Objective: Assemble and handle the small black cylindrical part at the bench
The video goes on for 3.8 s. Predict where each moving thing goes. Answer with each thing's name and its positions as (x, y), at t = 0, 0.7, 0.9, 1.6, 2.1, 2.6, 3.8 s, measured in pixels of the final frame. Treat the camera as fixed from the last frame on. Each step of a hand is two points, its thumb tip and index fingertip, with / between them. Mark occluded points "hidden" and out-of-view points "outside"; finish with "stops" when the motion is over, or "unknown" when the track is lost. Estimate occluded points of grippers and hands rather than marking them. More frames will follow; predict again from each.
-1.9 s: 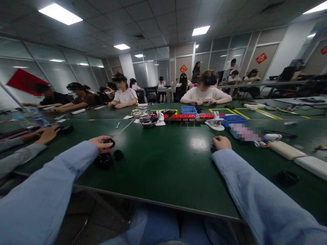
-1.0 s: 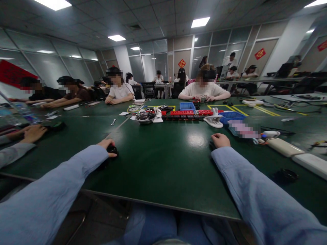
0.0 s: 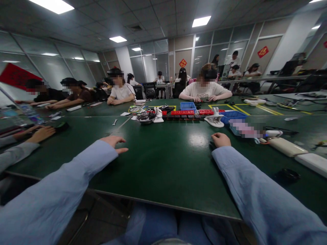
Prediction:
black cylindrical ring part: (288, 176) (288, 176) (288, 176) (219, 147) (185, 138) (186, 138) (189, 140)
left hand: (129, 150)/(127, 143) (195, 161)/(195, 149) (195, 161)/(194, 150) (192, 156)/(191, 142) (178, 137)/(176, 131) (186, 138)/(187, 132) (191, 141)/(191, 135)
right hand: (214, 136)/(213, 137) (302, 165)/(304, 153) (289, 175)/(289, 164) (216, 149)/(214, 144) (184, 138)/(184, 134) (188, 141)/(185, 135) (190, 145)/(187, 139)

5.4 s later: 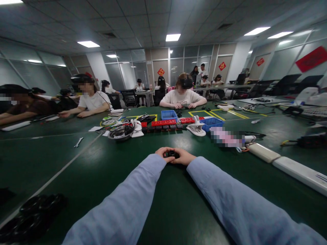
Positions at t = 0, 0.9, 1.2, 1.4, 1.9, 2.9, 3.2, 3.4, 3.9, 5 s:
right hand: (171, 163)/(167, 153) (175, 163)/(168, 156) (174, 163)/(173, 157) (170, 160)/(173, 156) (174, 165)/(169, 158) (171, 164)/(172, 157) (171, 159)/(174, 156) (169, 165)/(169, 155) (173, 165)/(168, 158) (169, 162)/(172, 156)

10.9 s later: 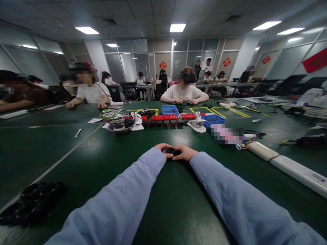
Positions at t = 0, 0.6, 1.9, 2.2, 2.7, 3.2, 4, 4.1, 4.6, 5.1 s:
right hand: (173, 160)/(168, 153) (171, 159)/(171, 153) (173, 160)/(169, 154) (174, 159)/(170, 154) (169, 153)/(174, 151) (173, 158)/(171, 154) (171, 158)/(172, 153) (170, 157)/(172, 153) (168, 156)/(170, 149) (171, 160)/(169, 155)

